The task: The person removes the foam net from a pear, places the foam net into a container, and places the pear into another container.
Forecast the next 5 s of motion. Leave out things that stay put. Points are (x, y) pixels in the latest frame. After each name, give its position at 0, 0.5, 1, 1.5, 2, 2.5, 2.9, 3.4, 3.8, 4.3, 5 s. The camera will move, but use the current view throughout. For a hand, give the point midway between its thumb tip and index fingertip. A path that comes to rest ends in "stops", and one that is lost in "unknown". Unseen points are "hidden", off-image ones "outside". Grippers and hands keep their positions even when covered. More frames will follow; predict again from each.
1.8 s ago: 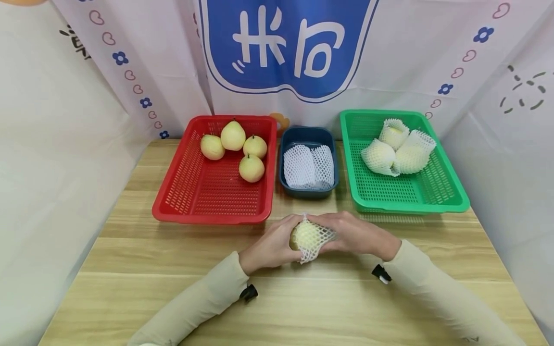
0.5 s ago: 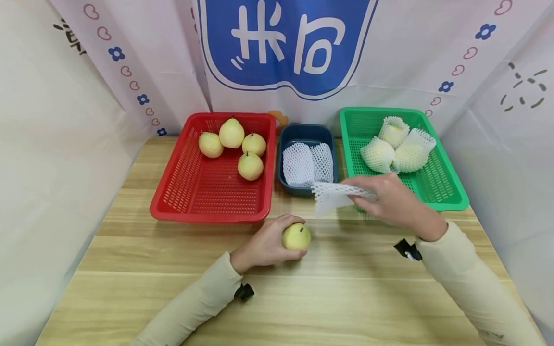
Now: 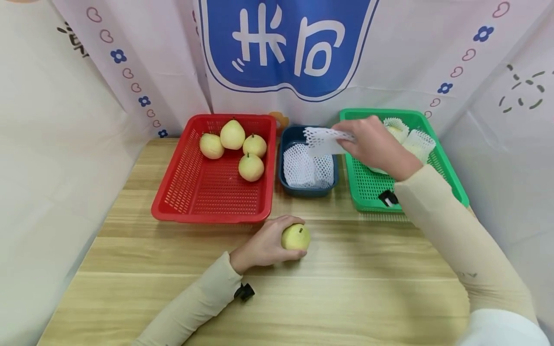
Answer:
yellow pear: (296, 237) (295, 238) (295, 239) (296, 238) (295, 238) (295, 239) (290, 241) (281, 236) (247, 190) (251, 190) (252, 190)
white foam net: (326, 140) (311, 121) (306, 130) (310, 133) stops
left hand: (297, 237) (297, 237) (296, 237) (296, 237) (296, 237) (296, 238) (291, 239) (283, 234) (249, 188) stops
right hand: (327, 137) (310, 115) (301, 120) (315, 128) (335, 156) (344, 195) (347, 198) stops

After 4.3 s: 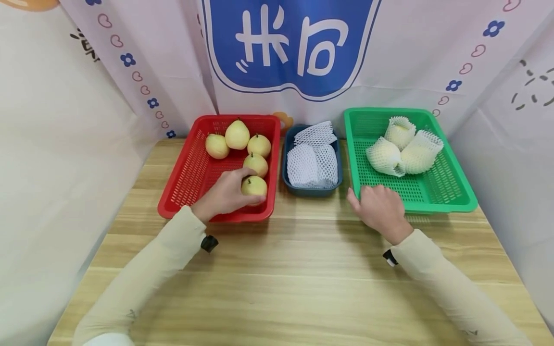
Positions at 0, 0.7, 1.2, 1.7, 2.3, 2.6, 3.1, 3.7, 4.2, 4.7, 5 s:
yellow pear: (418, 157) (418, 157) (418, 157) (418, 157) (418, 157) (418, 157) (418, 157) (407, 160) (409, 154) (404, 136) (378, 142)
white foam net: (422, 151) (422, 151) (422, 151) (422, 151) (422, 151) (422, 151) (422, 151) (405, 160) (408, 155) (401, 137) (374, 144)
left hand: (254, 185) (254, 187) (252, 179) (257, 184) (262, 220) (258, 217) stops
right hand: (352, 199) (352, 199) (352, 199) (351, 199) (350, 199) (351, 197) (403, 134) (399, 166) (401, 158) (394, 139) (367, 148)

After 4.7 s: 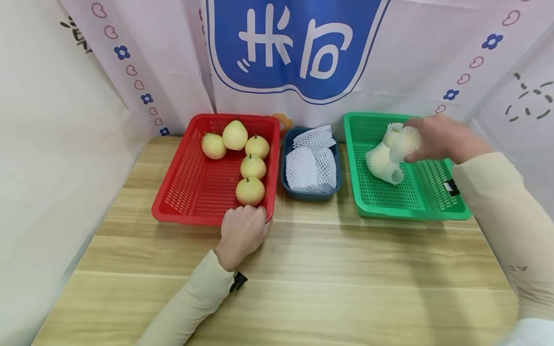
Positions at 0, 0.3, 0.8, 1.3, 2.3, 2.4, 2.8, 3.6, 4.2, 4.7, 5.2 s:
yellow pear: (407, 143) (384, 149) (318, 218) (304, 237) (310, 239) (310, 239) (311, 236) (312, 238) (312, 238) (307, 241) (303, 243)
white foam net: (405, 144) (382, 151) (315, 220) (302, 238) (314, 238) (314, 238) (315, 236) (315, 236) (317, 239) (322, 238) (338, 219)
left hand: (255, 222) (255, 221) (255, 221) (257, 223) (282, 251) (281, 247) (288, 238) (291, 235) (303, 237) (301, 241) (299, 242)
right hand: (395, 145) (369, 154) (305, 222) (291, 240) (309, 236) (308, 236) (307, 234) (305, 236) (302, 241) (318, 240) (339, 217)

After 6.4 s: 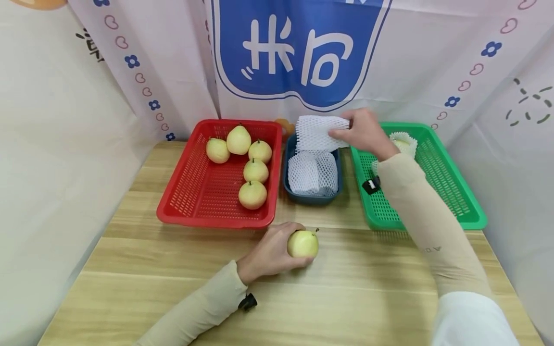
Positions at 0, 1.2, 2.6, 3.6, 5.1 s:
yellow pear: (303, 245) (300, 246) (290, 246) (225, 197) hidden
white foam net: (321, 134) (318, 146) stops
left hand: (302, 245) (297, 244) (288, 245) (221, 192) (254, 199)
right hand: (331, 133) (337, 145) (362, 219) stops

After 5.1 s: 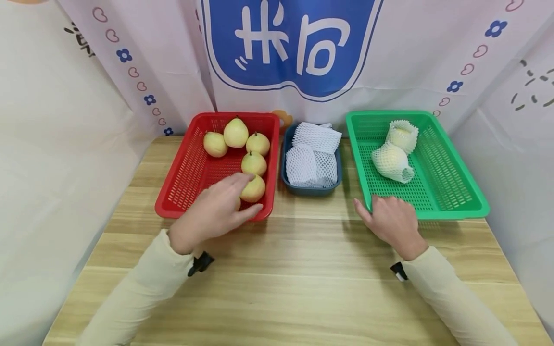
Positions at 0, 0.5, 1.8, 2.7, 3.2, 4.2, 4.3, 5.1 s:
yellow pear: (390, 161) (390, 161) (390, 161) (385, 160) (385, 153) (325, 209) (322, 219) (319, 239)
white foam net: (392, 163) (392, 163) (392, 163) (378, 161) (380, 154) (316, 206) (315, 217) (314, 237)
left hand: (250, 193) (264, 208) (255, 215) (255, 216) (255, 215) (256, 214) (255, 214) (261, 211)
right hand: (361, 211) (360, 211) (377, 145) (374, 163) (371, 150) (314, 208) (311, 220) (309, 238)

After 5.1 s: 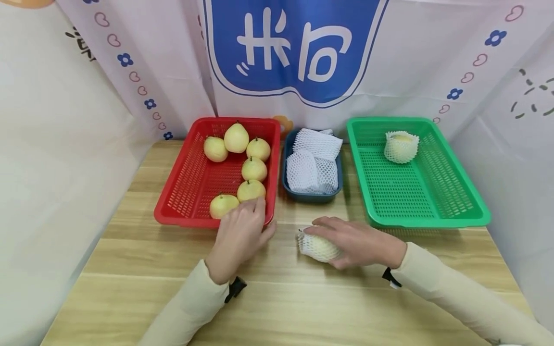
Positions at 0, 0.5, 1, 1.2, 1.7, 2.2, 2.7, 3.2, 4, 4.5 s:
yellow pear: (321, 246) (324, 246) (324, 244) (324, 245) (324, 245) (322, 246) (318, 245) (306, 245) (296, 245) (297, 245)
white foam net: (318, 245) (321, 246) (321, 244) (320, 244) (322, 245) (320, 246) (318, 248) (316, 248) (335, 213) (318, 145)
left hand: (262, 217) (296, 249) (295, 244) (295, 243) (295, 243) (299, 241) (306, 244) (295, 244) stops

